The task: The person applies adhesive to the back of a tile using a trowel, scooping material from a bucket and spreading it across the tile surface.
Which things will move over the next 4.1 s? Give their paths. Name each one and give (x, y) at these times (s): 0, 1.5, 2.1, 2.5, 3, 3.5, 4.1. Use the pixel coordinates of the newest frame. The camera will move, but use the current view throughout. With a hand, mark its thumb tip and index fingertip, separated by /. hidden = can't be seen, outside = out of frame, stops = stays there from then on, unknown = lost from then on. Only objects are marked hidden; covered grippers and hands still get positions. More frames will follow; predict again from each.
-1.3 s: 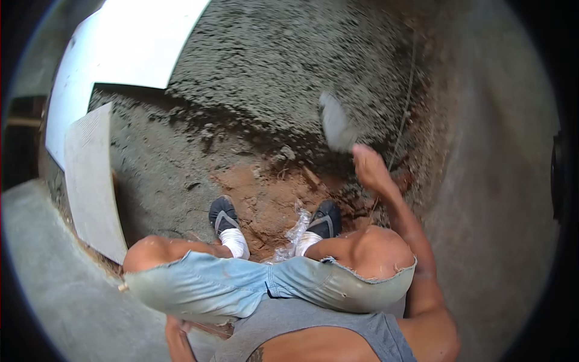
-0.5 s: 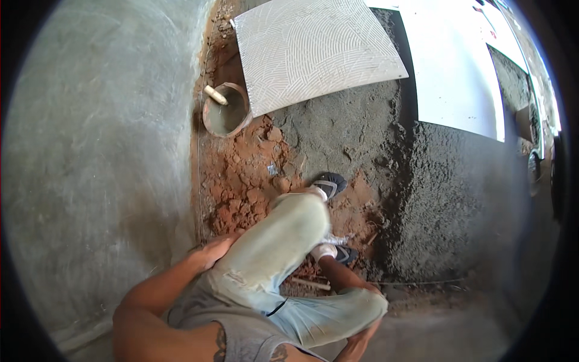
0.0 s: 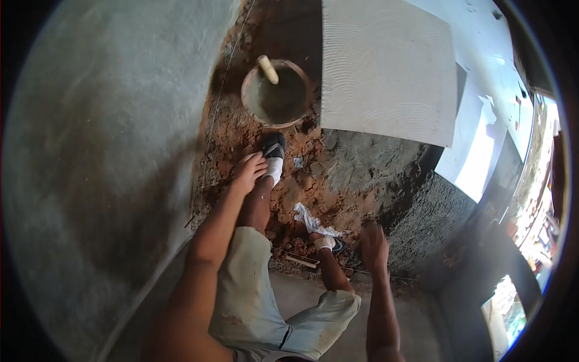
orange plastic bucket with wire handle: (277, 93) (254, 97) (236, 76) (228, 63) (299, 13) (420, 35) (420, 44)
trowel with pale wooden handle: (273, 80) (261, 94) (248, 76) (248, 41) outside (422, 86) (423, 99)
left hand: (259, 149)/(260, 151) (264, 119)/(271, 124) (230, 104)/(224, 95) (217, 100)/(214, 85) (259, 49)/(249, 32) (357, 49)/(353, 27) (347, 55)/(343, 68)
right hand: (363, 231)/(368, 227) (273, 109)/(277, 104) (264, 82)/(265, 76) (268, 58)/(271, 53) (356, 28)/(360, 13) (431, 105)/(426, 121) (437, 123)/(423, 128)

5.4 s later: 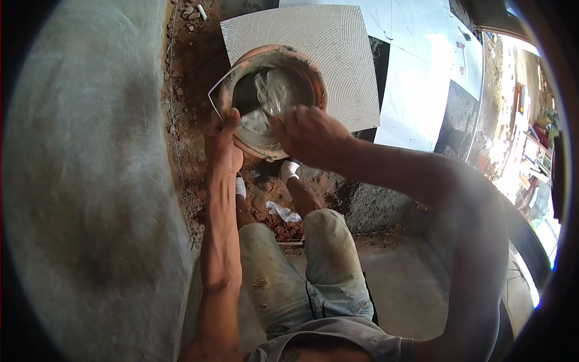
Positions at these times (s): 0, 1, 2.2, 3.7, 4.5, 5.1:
orange plastic bucket with wire handle: (273, 101) (294, 114) (274, 104) (227, 99) (256, 82) (279, 68)
trowel with pale wooden handle: (270, 119) (302, 134) (279, 132) (312, 80) (295, 75) (294, 94)
left hand: (237, 110)/(234, 99) (256, 120)/(258, 113) (244, 104)/(242, 90) (205, 110)/(192, 100) (244, 78)/(236, 69) (258, 58)/(255, 51)
right hand: (288, 133)/(291, 122) (328, 150)/(318, 127) (304, 149)/(297, 131) (321, 104)/(328, 95) (314, 94)/(316, 86) (314, 108)/(314, 101)

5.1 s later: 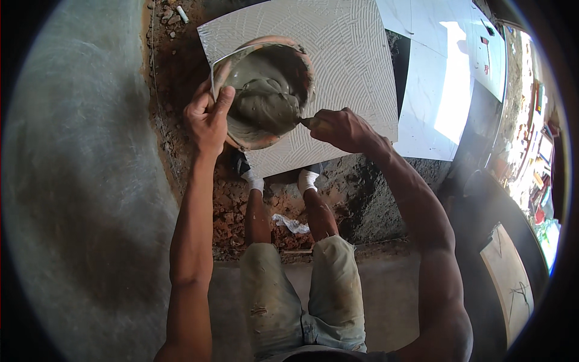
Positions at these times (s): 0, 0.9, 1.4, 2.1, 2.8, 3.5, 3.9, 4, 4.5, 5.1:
orange plastic bucket with wire handle: (262, 92) (208, 106) (244, 94) (245, 97) (197, 122) (254, 107) (256, 114) (246, 112) (198, 133) (220, 120)
trowel with pale wooden handle: (289, 116) (329, 89) (299, 66) (274, 123) (326, 89) (294, 92) (280, 123) (282, 121) (324, 85) (326, 103)
left hand: (232, 83)/(229, 71) (168, 110)/(167, 100) (220, 79)/(220, 80) (212, 92)/(213, 82) (163, 129)/(158, 116) (243, 90)/(231, 106) (233, 102)/(233, 97) (222, 103)/(222, 97) (171, 139)/(166, 127) (193, 122)/(191, 118)
right hand: (314, 134)/(315, 124) (347, 121)/(348, 113) (321, 82)/(320, 64) (297, 139)/(296, 123) (334, 117)/(339, 104) (303, 110)/(307, 104) (302, 140)/(301, 126) (310, 140)/(310, 129) (337, 115)/(342, 103) (335, 133)/(340, 120)

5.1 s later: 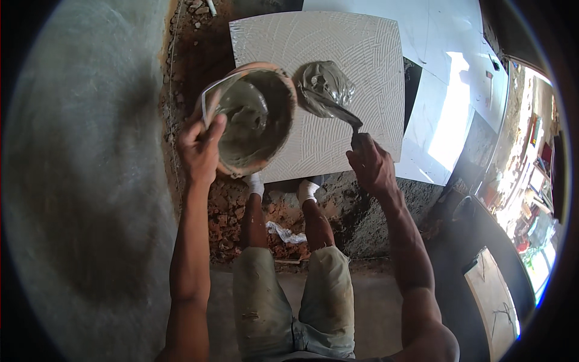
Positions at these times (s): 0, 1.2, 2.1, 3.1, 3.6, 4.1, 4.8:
orange plastic bucket with wire handle: (248, 118) (246, 111) (258, 119) (269, 102) (241, 129) (257, 118) (273, 107)
trowel with pale wooden handle: (347, 119) (338, 112) (321, 114) (317, 123) (355, 110) (324, 120) (263, 136)
left hand: (221, 114)/(218, 111) (214, 110)/(211, 110) (248, 113)/(237, 116) (244, 99)/(239, 95) (213, 131)/(209, 118) (241, 111)/(238, 100) (246, 102)/(240, 105)
right hand: (352, 147)/(357, 136) (340, 140)/(342, 129) (341, 136)/(343, 125) (334, 154)/(335, 144) (346, 140)/(357, 126) (339, 144)/(342, 132) (283, 159)/(279, 140)

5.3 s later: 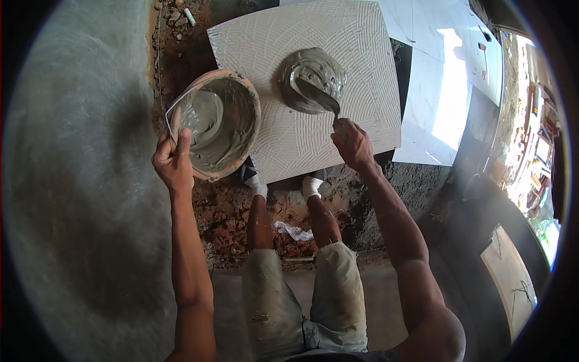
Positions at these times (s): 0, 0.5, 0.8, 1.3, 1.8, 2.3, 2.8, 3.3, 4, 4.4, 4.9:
orange plastic bucket with wire handle: (215, 125) (232, 120) (247, 105) (267, 105) (221, 102) (199, 137) (246, 108) (289, 108) (223, 75) (212, 101) (276, 53)
trowel with pale wooden handle: (329, 105) (328, 107) (290, 71) (264, 122) (295, 125) (345, 108) (322, 106) (253, 131) (332, 111) (323, 121) (270, 15)
left hand: (182, 129)/(180, 123) (200, 120)/(198, 111) (233, 99)/(226, 91) (259, 117)/(246, 118) (185, 106)/(178, 92) (164, 146)/(154, 130) (233, 101)/(222, 91) (254, 132)/(232, 125) (162, 89)/(159, 68) (165, 114)/(161, 95) (175, 55)/(189, 76)
right hand: (332, 135)/(336, 122) (333, 140)/(337, 124) (294, 97)/(295, 94) (276, 134)/(270, 127) (317, 157)/(318, 149) (333, 136)/(343, 124) (332, 135)/(338, 120) (268, 160)/(269, 140) (328, 151)/(334, 134) (324, 163)/(326, 150) (240, 82)/(263, 60)

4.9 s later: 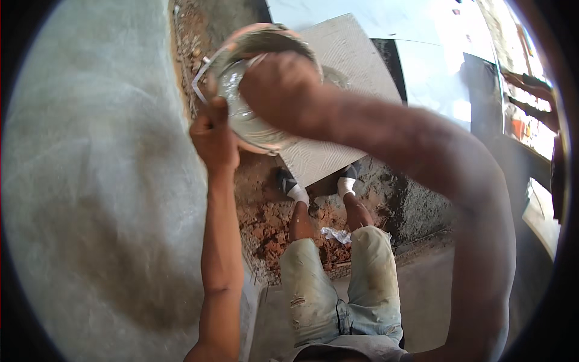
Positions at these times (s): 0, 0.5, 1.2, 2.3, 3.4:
orange plastic bucket with wire handle: (264, 86) (239, 90) (240, 83) (238, 151) (227, 183)
trowel with pale wooden handle: (252, 65) (218, 134) (237, 108) (249, 180) (320, 100)
left hand: (205, 102)/(216, 113) (178, 104)/(193, 104) (180, 85)/(180, 63) (222, 149)/(221, 146) (223, 206)/(209, 203)
right hand: (248, 108)/(257, 92) (263, 149)/(268, 139) (269, 123)/(276, 109) (265, 191)/(271, 187) (331, 100)/(335, 106)

